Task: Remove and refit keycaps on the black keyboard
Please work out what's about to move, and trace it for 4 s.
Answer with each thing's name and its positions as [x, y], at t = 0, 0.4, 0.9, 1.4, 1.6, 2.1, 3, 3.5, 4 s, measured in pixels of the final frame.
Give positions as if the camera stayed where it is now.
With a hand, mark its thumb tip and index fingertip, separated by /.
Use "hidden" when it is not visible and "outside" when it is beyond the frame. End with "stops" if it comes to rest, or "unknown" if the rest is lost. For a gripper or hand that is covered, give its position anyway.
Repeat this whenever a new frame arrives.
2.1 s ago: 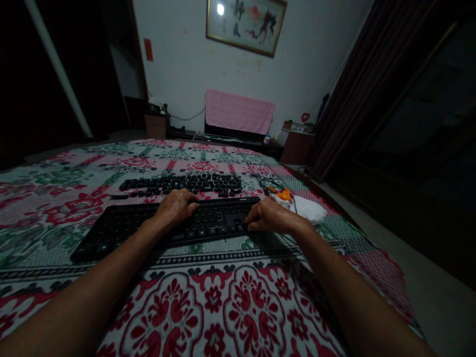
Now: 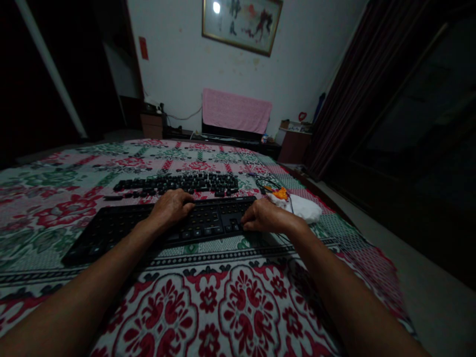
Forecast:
black keyboard: [178, 223] [178, 223] [178, 223] [178, 223] [178, 223] [178, 223] [178, 223] [178, 223] [189, 221]
right hand: [247, 227]/[242, 227] [249, 225]/[243, 223] [248, 226]/[241, 225] [249, 226]/[248, 231] [250, 224]/[249, 232] [246, 225]/[243, 226] [244, 226]/[246, 226] [245, 223]/[246, 226] [260, 203]/[256, 202]

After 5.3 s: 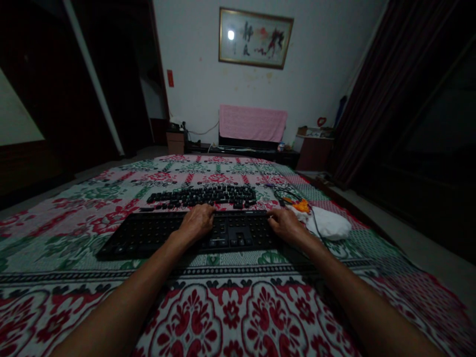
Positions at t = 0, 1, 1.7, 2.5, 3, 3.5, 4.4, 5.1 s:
black keycap: hidden [238, 205] [236, 205] [262, 235] [262, 238] [262, 237] [260, 238] [259, 240]
right hand: [271, 219]/[266, 217] [244, 205]/[240, 203] [240, 208]/[238, 206] [266, 241]/[263, 235] [266, 247]/[261, 237] [265, 244]/[263, 238] [265, 244]/[259, 238] [264, 245]/[258, 239]

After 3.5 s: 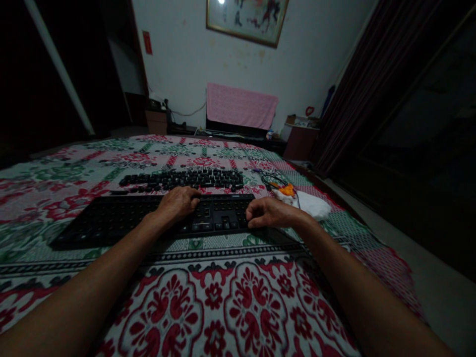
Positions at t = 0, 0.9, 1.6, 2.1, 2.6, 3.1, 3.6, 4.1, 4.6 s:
left hand: [198, 200]/[200, 195] [198, 199]/[201, 194] [198, 199]/[201, 194] [218, 205]/[220, 201] [235, 228]/[241, 226] [236, 229]/[242, 228] [209, 202]/[211, 197] [206, 204]/[207, 198] [206, 204]/[207, 198]
right hand: [251, 226]/[249, 221] [251, 227]/[245, 221] [249, 227]/[243, 222] [249, 227]/[243, 223] [250, 227]/[242, 223] [251, 223]/[244, 223] [251, 214]/[244, 216] [237, 188]/[233, 186] [236, 188]/[232, 186]

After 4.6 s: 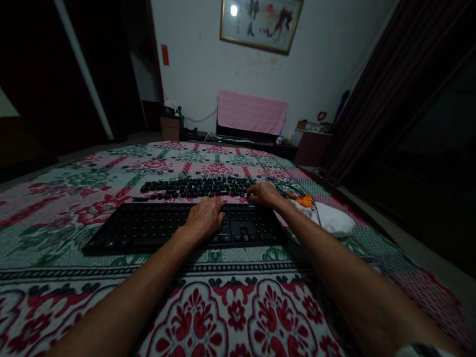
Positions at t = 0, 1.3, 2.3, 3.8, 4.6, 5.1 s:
black keycap: [248, 197] [274, 234] [273, 235] hidden hidden hidden
right hand: [252, 198]/[248, 195] [280, 239]/[272, 233] [278, 241]/[272, 236] [268, 200]/[262, 196] [260, 199]/[255, 197] [260, 199]/[255, 198]

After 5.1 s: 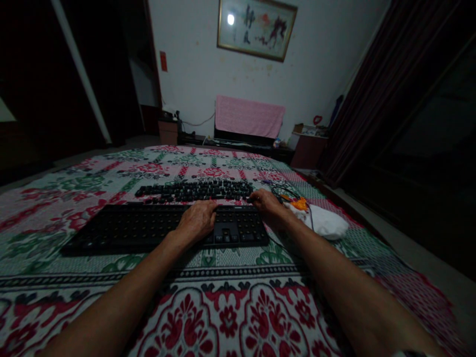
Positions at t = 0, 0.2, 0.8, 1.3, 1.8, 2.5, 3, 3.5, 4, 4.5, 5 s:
black keycap: [251, 199] [253, 199] [254, 214] [255, 217] stops
right hand: [255, 202]/[250, 201] [257, 202]/[253, 200] [262, 223]/[253, 216] [263, 224]/[253, 217] [263, 225]/[253, 220] [267, 222]/[254, 220] [269, 222]/[254, 223] [262, 229]/[256, 221] [262, 228]/[257, 223] [267, 230]/[255, 222] [266, 232]/[257, 225]

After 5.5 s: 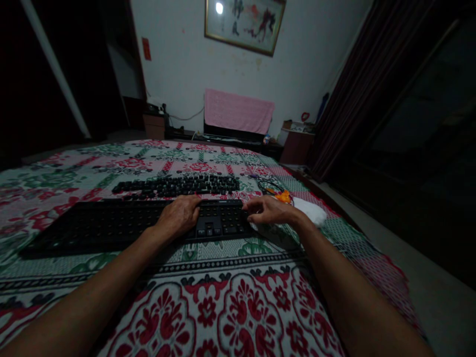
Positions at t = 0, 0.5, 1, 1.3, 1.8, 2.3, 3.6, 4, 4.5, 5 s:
black keycap: [243, 211] [248, 222] [247, 222] [246, 222] [244, 220] [245, 221] hidden hidden hidden hidden
right hand: [252, 220]/[243, 215] [254, 231]/[245, 221] [253, 230]/[244, 221] [253, 231]/[244, 221] [253, 231]/[242, 221] [252, 232]/[244, 223] [256, 226]/[246, 220] stops

